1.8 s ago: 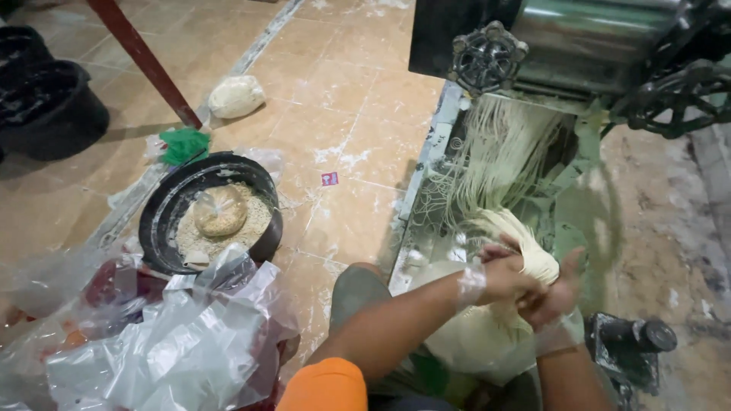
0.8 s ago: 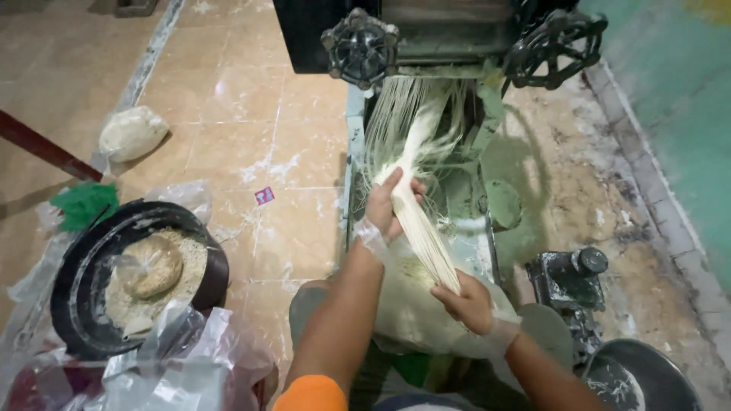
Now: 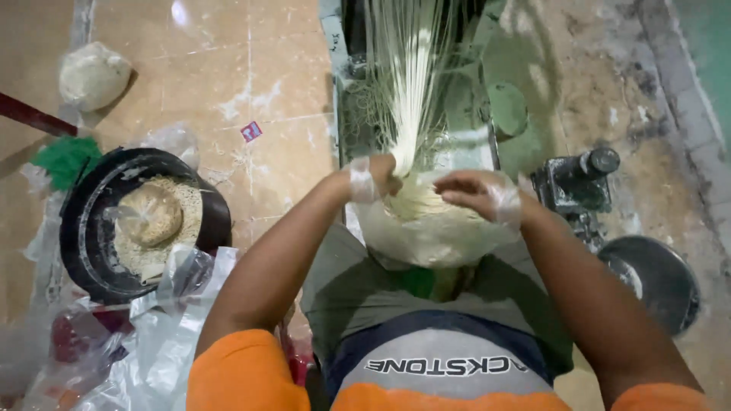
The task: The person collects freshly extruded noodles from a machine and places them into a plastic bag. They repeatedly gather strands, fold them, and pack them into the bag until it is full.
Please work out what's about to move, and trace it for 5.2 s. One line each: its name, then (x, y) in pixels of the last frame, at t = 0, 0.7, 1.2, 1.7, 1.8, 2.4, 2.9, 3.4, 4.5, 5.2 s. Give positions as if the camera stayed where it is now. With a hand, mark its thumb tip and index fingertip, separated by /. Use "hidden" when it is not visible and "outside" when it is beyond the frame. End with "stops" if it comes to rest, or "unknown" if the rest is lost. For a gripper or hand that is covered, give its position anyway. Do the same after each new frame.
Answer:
bunch of pale fresh noodles: (405, 148) (398, 140) (397, 172) (393, 141) (397, 126) (458, 145) (414, 109) (394, 127) (404, 143) (397, 161)
clear plastic bag with handles: (434, 228) (434, 211) (426, 223) (422, 233) (418, 225) (419, 223) (424, 222) (422, 218) (442, 212) (426, 220)
left hand: (400, 191)/(392, 183) (402, 170)/(394, 162) (402, 195)/(396, 195) (404, 158)/(397, 156) (415, 136)/(412, 131) (366, 202)/(373, 182) (406, 68)/(425, 83) (407, 115)/(402, 123) (399, 179)/(394, 171) (401, 175)/(401, 161)
right hand: (446, 195)/(439, 184) (452, 190)/(439, 174) (424, 220)/(429, 193) (532, 178)/(427, 143) (495, 160)/(434, 129) (481, 116)/(476, 116) (409, 178)/(420, 184) (476, 211)/(476, 194) (468, 173)/(451, 165) (427, 203)/(433, 182)

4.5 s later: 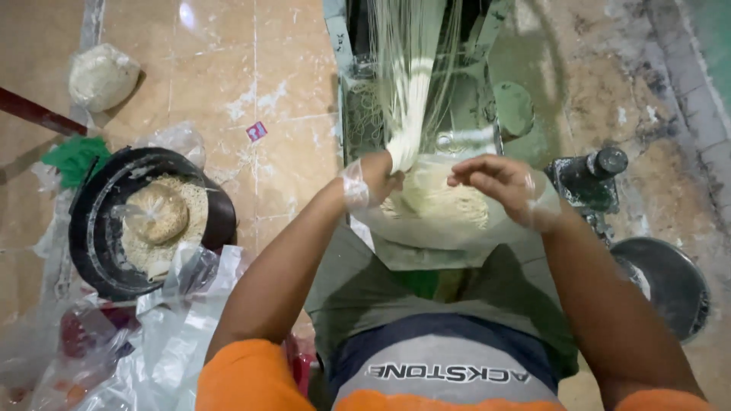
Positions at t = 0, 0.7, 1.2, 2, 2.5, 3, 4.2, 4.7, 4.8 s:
bunch of pale fresh noodles: (405, 148) (399, 165) (395, 167) (396, 170) (403, 116) (460, 143) (394, 167) (410, 137) (400, 161)
clear plastic bag with handles: (443, 217) (428, 224) (426, 226) (427, 228) (426, 220) (423, 219) (425, 224) (443, 204) (442, 211)
left hand: (401, 184)/(396, 176) (403, 179)/(404, 166) (398, 186)/(402, 174) (401, 186)/(401, 172) (427, 130)/(422, 147) (380, 195)/(382, 182) (393, 189)/(385, 194) (396, 174)/(395, 161) (394, 193)/(388, 178)
right hand: (469, 179)/(452, 170) (429, 208)/(435, 186) (427, 209)/(435, 187) (427, 213)/(435, 187) (484, 161)/(435, 133) (495, 109)/(485, 113) (475, 194)/(468, 194) (476, 166)/(458, 155) (473, 200)/(455, 182)

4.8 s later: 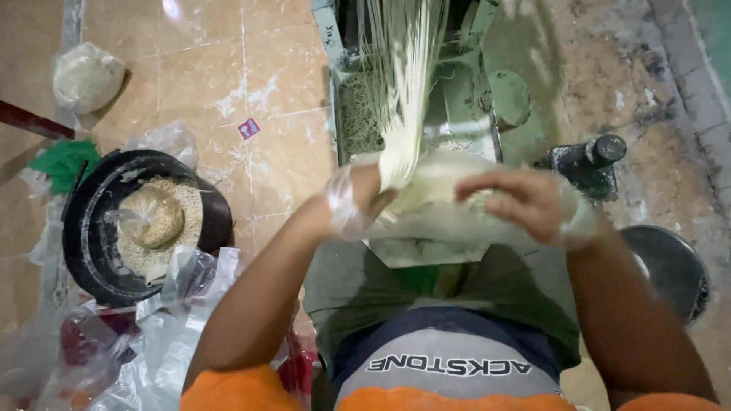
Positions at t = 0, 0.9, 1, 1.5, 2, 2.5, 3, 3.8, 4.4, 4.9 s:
bunch of pale fresh noodles: (400, 160) (396, 149) (393, 133) (449, 136) (435, 111) (392, 120) (388, 147) (407, 155) (405, 150) (399, 128)
clear plastic bag with handles: (445, 211) (421, 223) (423, 215) (424, 225) (410, 209) (425, 210) (430, 213) (445, 217) (429, 217) (423, 230)
left hand: (395, 193)/(388, 177) (392, 174)/(392, 179) (396, 152)/(397, 162) (453, 182)/(452, 176) (395, 152)/(403, 145) (353, 58)/(368, 62) (397, 179)/(389, 171) (402, 188)/(395, 170) (407, 173)/(401, 165) (420, 133)/(419, 134)
right hand: (478, 201)/(458, 182) (426, 207)/(420, 190) (466, 192)/(415, 161) (476, 93)/(432, 93) (424, 121)/(425, 125) (439, 190)/(432, 168) (486, 203)/(480, 192) (482, 198)/(462, 176) (426, 210)/(428, 182) (502, 156)/(446, 127)

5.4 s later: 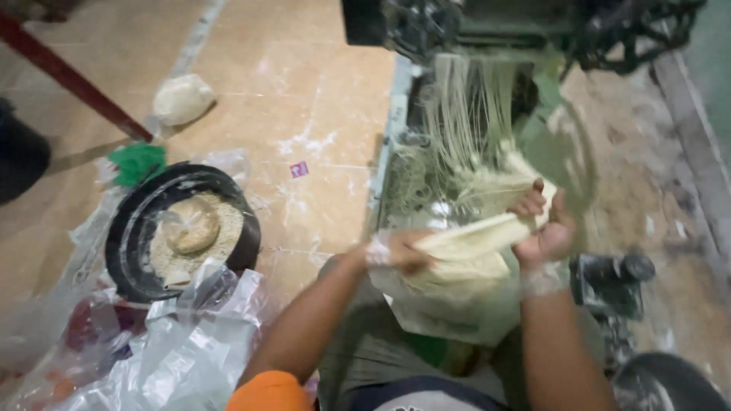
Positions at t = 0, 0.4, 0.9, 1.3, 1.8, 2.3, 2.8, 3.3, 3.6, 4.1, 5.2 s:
bunch of pale fresh noodles: (497, 228) (463, 193) (460, 183) (436, 196) (458, 209) (459, 216) (442, 221) (453, 189) (512, 216) (480, 185) (440, 210)
clear plastic bag with handles: (451, 291) (448, 287) (470, 271) (458, 277) (470, 283) (483, 285) (459, 281) (468, 274) (470, 285) (448, 271) (460, 278)
left hand: (433, 265)/(441, 241) (455, 195)/(476, 209) (445, 126)/(450, 131) (455, 194)/(452, 194) (454, 235)/(451, 219) (448, 252)/(444, 236) (440, 243)/(432, 230) (467, 199)/(465, 196) (507, 256)/(505, 259) (447, 214)/(451, 212) (451, 210)/(449, 216)
right hand: (557, 193)/(535, 182) (448, 215)/(454, 217) (496, 266)/(504, 267) (512, 284)/(516, 275) (490, 239)/(480, 229) (513, 277)/(502, 268) (469, 270)/(473, 254) (527, 239)/(493, 197) (558, 188)/(498, 177) (473, 199)/(473, 207) (510, 292)/(517, 281)

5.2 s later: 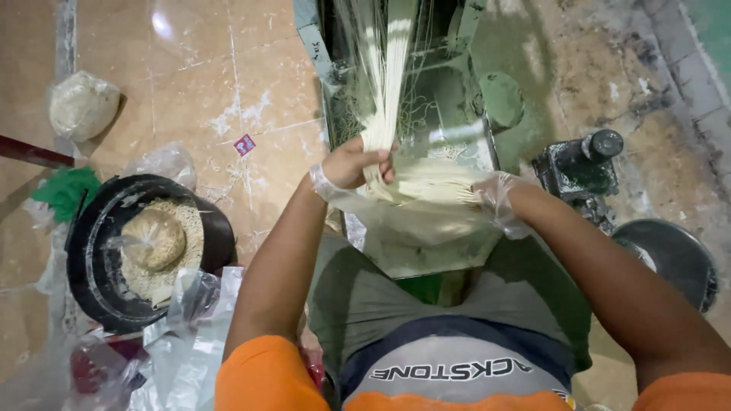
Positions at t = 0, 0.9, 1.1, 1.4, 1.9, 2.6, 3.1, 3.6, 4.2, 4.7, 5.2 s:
bunch of pale fresh noodles: (383, 154) (389, 174) (394, 160) (386, 170) (404, 144) (427, 131) (398, 111) (399, 131) (394, 167) (409, 157) (400, 175)
clear plastic bag with handles: (423, 219) (430, 231) (436, 220) (428, 221) (435, 227) (412, 223) (422, 222) (423, 219) (433, 222) (440, 224) (434, 230)
left hand: (390, 155)/(389, 162) (392, 208)/(382, 200) (398, 193)/(392, 183) (390, 193)/(383, 201) (420, 165)/(422, 169) (368, 192)/(373, 169) (381, 83)/(409, 86) (365, 76)/(365, 86) (394, 199)/(382, 201) (404, 193)/(396, 186) (388, 212)/(388, 200)
right hand: (478, 215)/(483, 200) (473, 223)/(457, 214) (451, 197)/(441, 188) (423, 224)/(430, 197) (481, 158)/(441, 151) (425, 121)/(423, 132) (386, 153)/(392, 151) (456, 193)/(465, 186) (466, 212)/(462, 192) (452, 193)/(436, 183) (451, 223)/(441, 222)

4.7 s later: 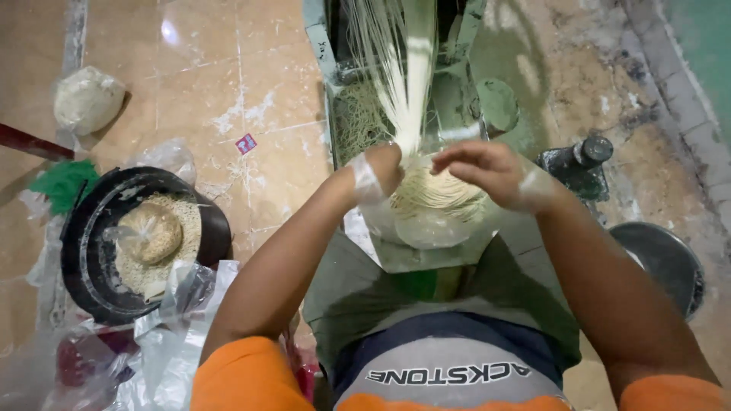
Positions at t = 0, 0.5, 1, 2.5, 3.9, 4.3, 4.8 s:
bunch of pale fresh noodles: (408, 143) (398, 163) (392, 156) (399, 60) (396, 129) (396, 129) (409, 149)
clear plastic bag with handles: (436, 211) (430, 219) (425, 212) (416, 168) (412, 207) (419, 183) (424, 203)
left hand: (402, 177)/(394, 171) (386, 198)/(386, 187) (361, 228)/(383, 212) (402, 55)/(393, 48) (371, 239)/(376, 244) (360, 220)/(422, 120) (390, 125)/(362, 126)
right hand: (448, 169)/(433, 161) (447, 203)/(438, 203) (555, 241)/(525, 244) (400, 51)/(415, 47) (453, 243)/(440, 243) (496, 197)/(444, 157) (423, 132)/(445, 123)

